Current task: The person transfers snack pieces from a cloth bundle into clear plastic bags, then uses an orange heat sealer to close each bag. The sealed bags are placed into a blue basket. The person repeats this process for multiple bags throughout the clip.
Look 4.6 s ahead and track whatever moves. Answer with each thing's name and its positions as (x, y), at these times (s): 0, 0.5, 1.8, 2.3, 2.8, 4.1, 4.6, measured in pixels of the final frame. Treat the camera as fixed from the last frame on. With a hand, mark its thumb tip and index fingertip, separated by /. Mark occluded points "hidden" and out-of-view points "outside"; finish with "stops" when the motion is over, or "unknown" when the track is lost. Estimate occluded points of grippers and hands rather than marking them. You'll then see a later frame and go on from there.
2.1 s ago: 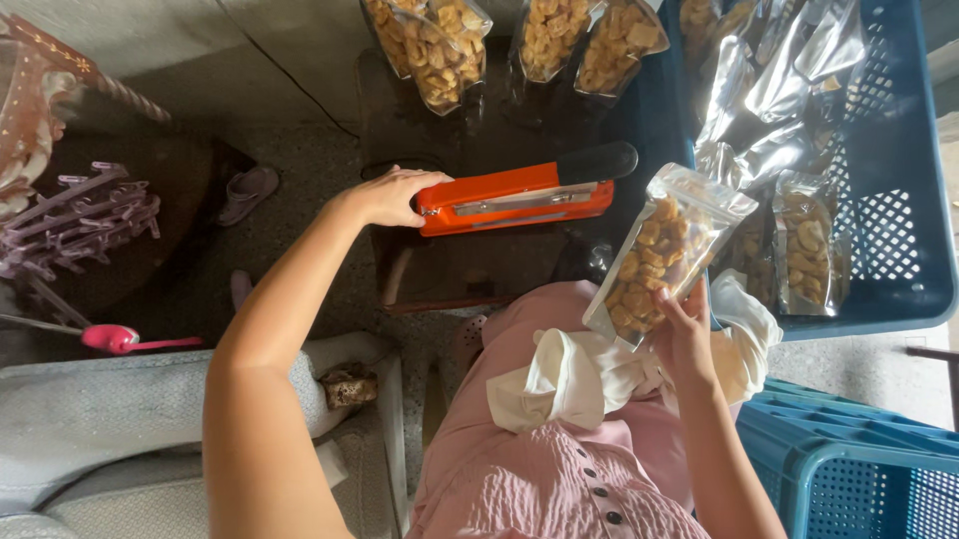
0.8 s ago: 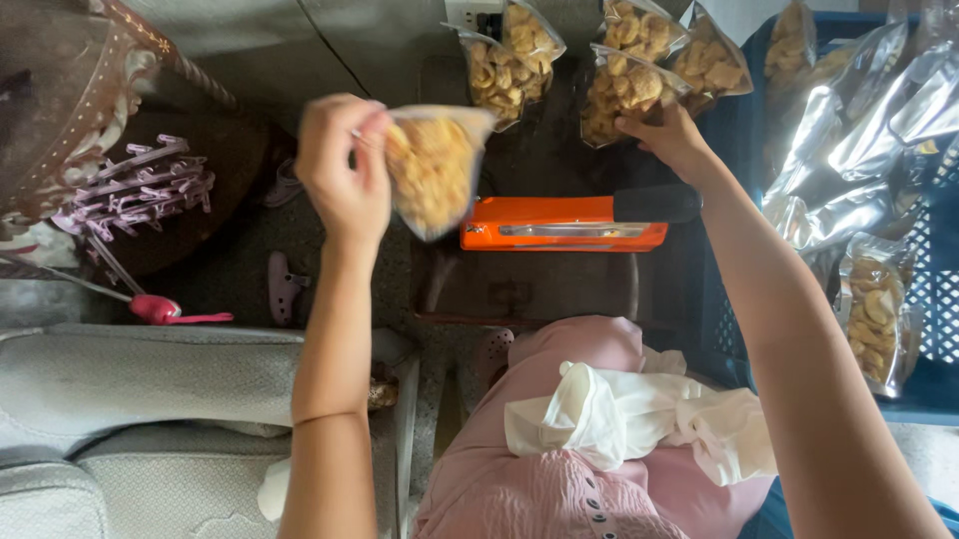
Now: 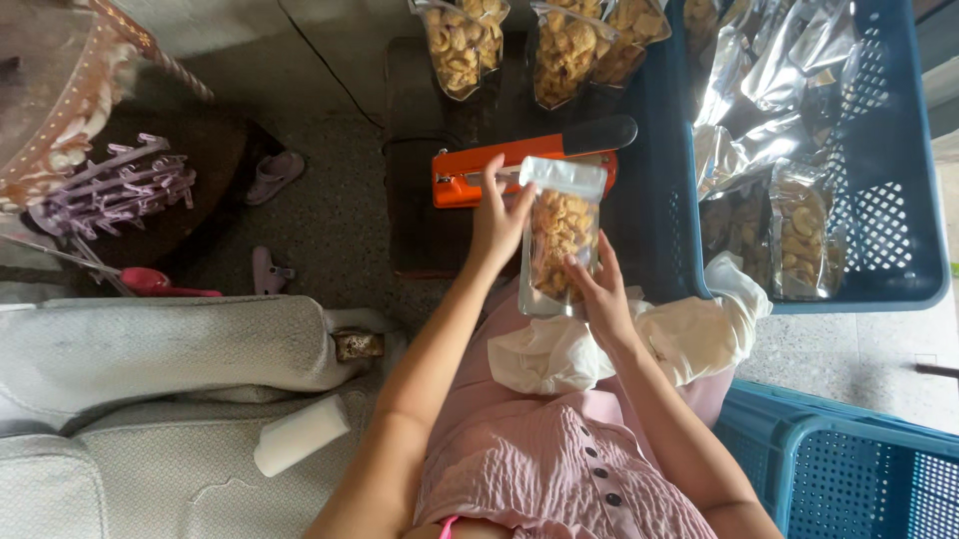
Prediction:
clear bag of snacks: (560, 237) (541, 226) (542, 231) stops
left hand: (531, 193)/(500, 165) (542, 225)/(505, 199) (544, 233)/(511, 204) (543, 232)/(510, 205) (544, 232)/(507, 201) (542, 232)/(506, 206) (541, 235)/(515, 211)
right hand: (570, 259)/(593, 226) (584, 217)/(592, 198) (618, 139)/(621, 131) stops

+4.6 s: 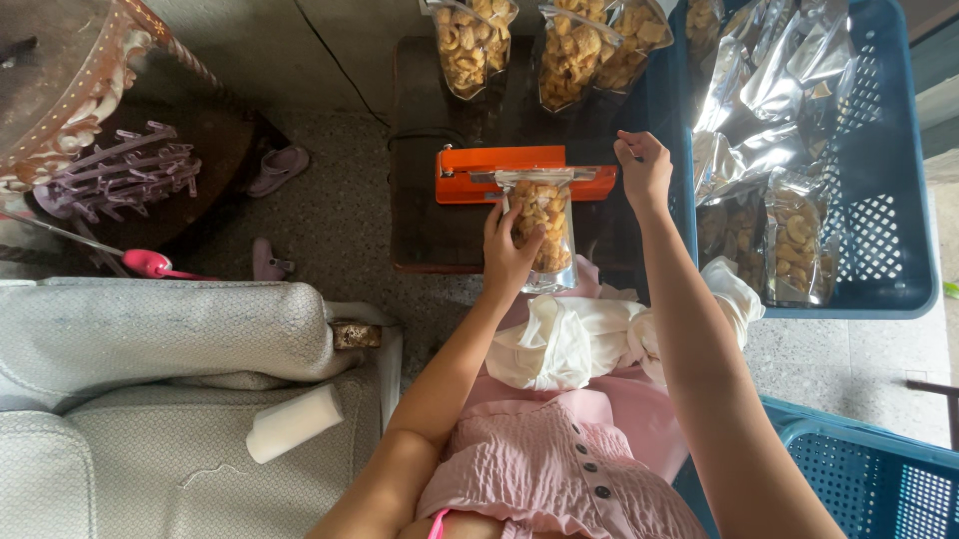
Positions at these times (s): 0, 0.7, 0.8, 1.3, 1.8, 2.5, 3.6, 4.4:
orange heat sealer: (524, 172) (525, 173) (527, 171) (527, 168) (539, 186) stops
clear bag of snacks: (541, 228) (540, 226) (540, 227) (540, 223) (550, 237) (683, 258) outside outside
left hand: (543, 229)/(518, 206) (545, 226)/(516, 204) (545, 227)/(515, 205) (544, 229)/(515, 207) (548, 255)/(523, 222) (637, 268)/(627, 228) outside outside
right hand: (619, 143)/(622, 134) (619, 141)/(624, 130) (619, 140)/(624, 130) (627, 121)/(632, 110) (620, 190)/(633, 171) (652, 283)/(674, 252) outside outside

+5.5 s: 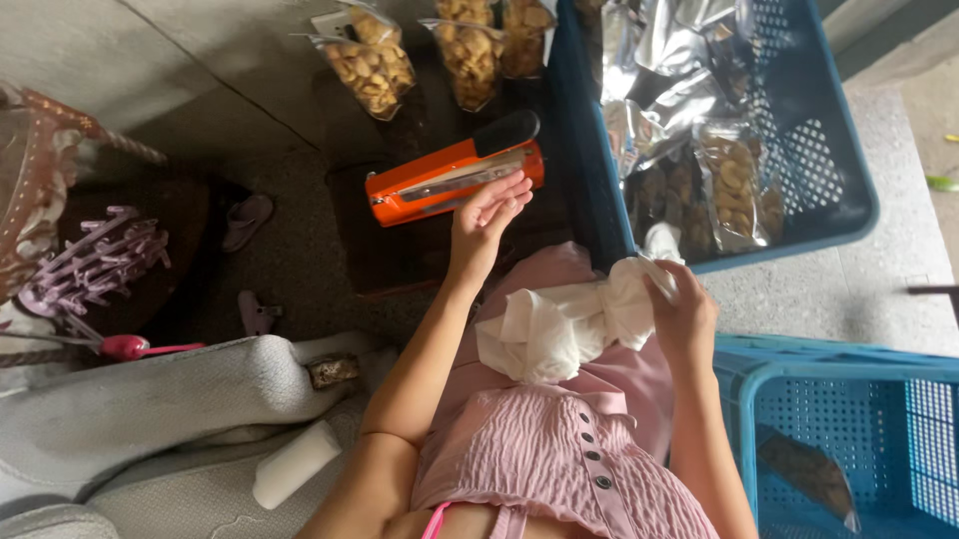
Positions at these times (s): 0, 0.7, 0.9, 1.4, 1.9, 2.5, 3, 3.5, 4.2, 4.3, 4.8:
white cloth: (577, 317) (538, 268) (544, 254) (672, 242) (759, 241) (719, 262) (634, 276) (662, 267) (638, 252) (635, 248) (625, 251)
foil-backed bag of snacks: (731, 186) (731, 186) (731, 186) (731, 186) (744, 162) (675, 170) (567, 267) (573, 271) (564, 276) stops
left hand: (516, 198)/(521, 172) (479, 169)/(467, 156) (486, 148)/(475, 142) (692, 129)/(689, 114) (729, 131)/(698, 123) (674, 88)/(677, 82) (589, 195)/(589, 198) (600, 200)/(593, 195) (602, 202)/(598, 191) stops
right hand: (647, 277)/(661, 260) (556, 259)/(565, 248) (638, 242)/(601, 235) (727, 197)/(706, 183) (811, 216)/(803, 198) (759, 226)/(758, 207) (654, 254)/(639, 240) (702, 240)/(702, 233) (630, 246)/(633, 219) (619, 258)/(625, 221) (615, 255)/(615, 215)

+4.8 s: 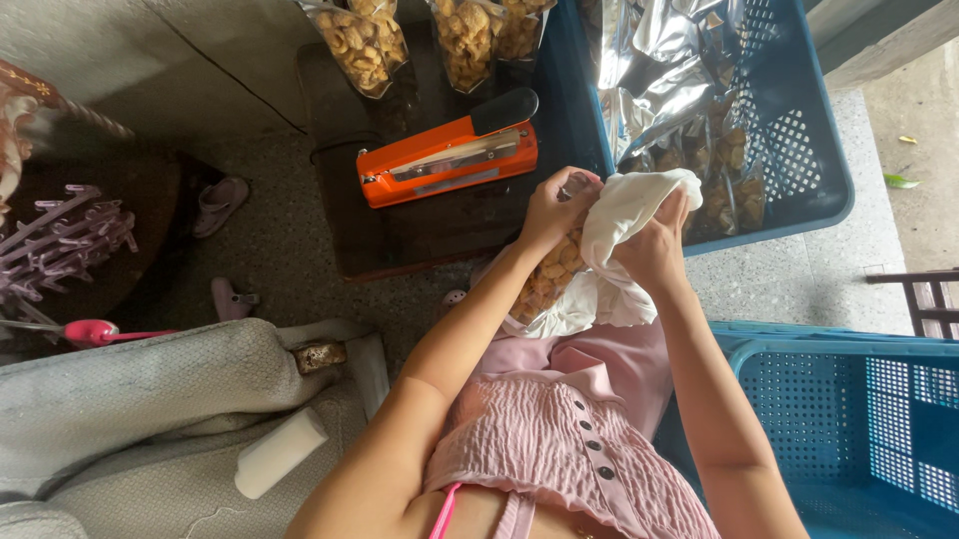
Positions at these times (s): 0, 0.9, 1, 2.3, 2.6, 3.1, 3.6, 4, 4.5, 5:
white cloth: (617, 240) (615, 237) (614, 236) (611, 246) (612, 245) (616, 256) (642, 251) (600, 276) (591, 279) (600, 276)
foil-backed bag of snacks: (551, 266) (549, 264) (547, 264) (548, 279) (547, 275) (550, 262) (553, 258) (547, 276) (544, 250) (572, 255)
left hand: (599, 187)/(598, 185) (599, 191)/(596, 184) (599, 189)/(595, 184) (586, 201)/(605, 199) (584, 196)/(600, 195) (566, 190)/(586, 192) (572, 188)/(575, 195) (568, 194)/(574, 188) (550, 155)/(557, 168) (545, 142)/(540, 134)
right hand: (606, 244)/(609, 204) (608, 235)/(610, 202) (605, 233)/(611, 201) (607, 209)/(608, 183) (617, 216)/(613, 186) (626, 224)/(629, 196) (660, 229)/(656, 214) (592, 206)/(606, 210) (624, 226)/(621, 225) (593, 247)/(569, 231)

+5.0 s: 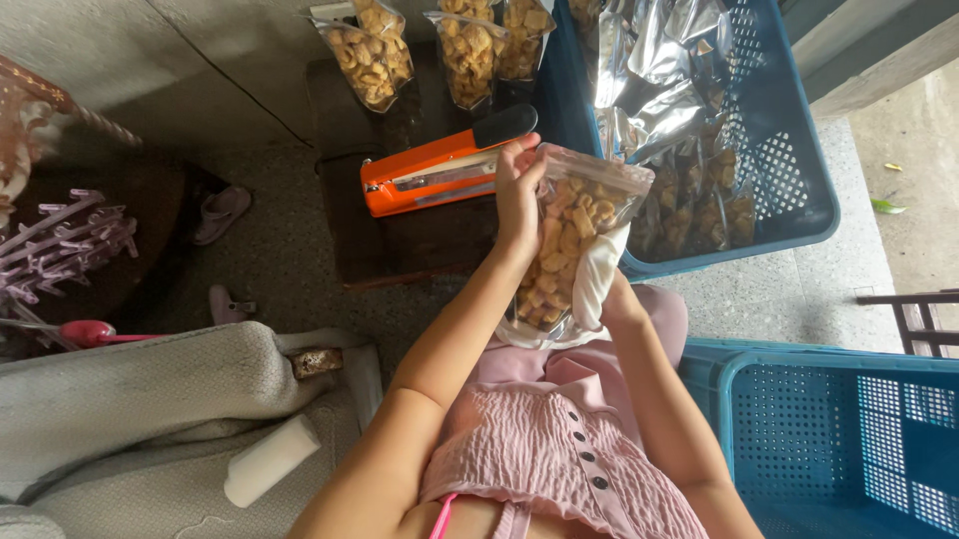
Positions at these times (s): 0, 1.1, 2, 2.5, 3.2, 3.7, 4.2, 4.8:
white cloth: (595, 281) (590, 168) (570, 211) (575, 268) (530, 185) (537, 281) (572, 257) (654, 275)
foil-backed bag of snacks: (569, 240) (553, 214) (525, 166) (515, 141) (542, 132) (508, 141) (461, 63) (442, 88)
left hand: (545, 149)/(541, 141) (544, 226)/(543, 174) (545, 216)/(506, 163) (484, 139)/(496, 141) (507, 186)/(512, 159) (476, 156)/(482, 116) (458, 62)/(434, 18) (421, 83)/(411, 51)
right hand: (589, 253)/(567, 237) (562, 199)/(562, 169) (541, 233)/(543, 205) (572, 241)/(565, 226) (515, 226)/(520, 177) (509, 236)/(520, 210) (592, 257)/(585, 242) (689, 247)/(680, 236)

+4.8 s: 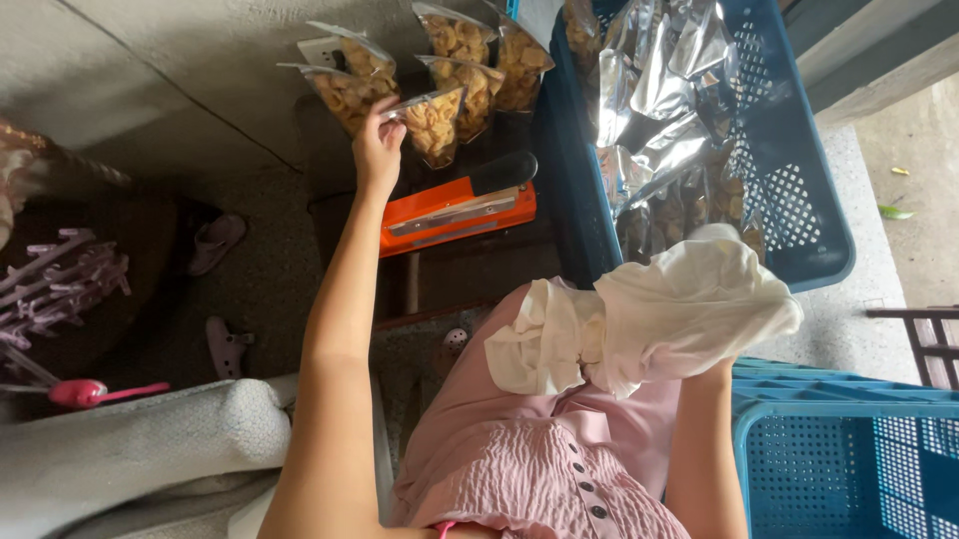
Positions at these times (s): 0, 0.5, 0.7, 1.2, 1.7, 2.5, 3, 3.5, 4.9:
white cloth: (659, 314) (655, 311) (670, 312) (681, 311) (635, 339) (687, 310) (666, 277) (654, 281) (652, 289)
foil-backed bag of snacks: (653, 157) (653, 157) (670, 154) (673, 195) (654, 296) (614, 294) (591, 326) (590, 332) (591, 310)
left hand: (408, 126)/(394, 94) (583, 158)/(588, 140) (625, 159)/(622, 138) (679, 170)/(682, 145) (664, 271)/(678, 247) (657, 234)/(649, 230) (641, 260)/(656, 247) (642, 255)/(648, 258) (619, 232)/(638, 237)
right hand: (694, 286)/(685, 272) (791, 294)/(762, 264) (802, 309)/(776, 275) (730, 311)/(777, 267) (713, 314)/(719, 301) (730, 310)/(731, 271) (646, 274)/(664, 256) (651, 275)/(663, 247) (659, 280)/(648, 258)

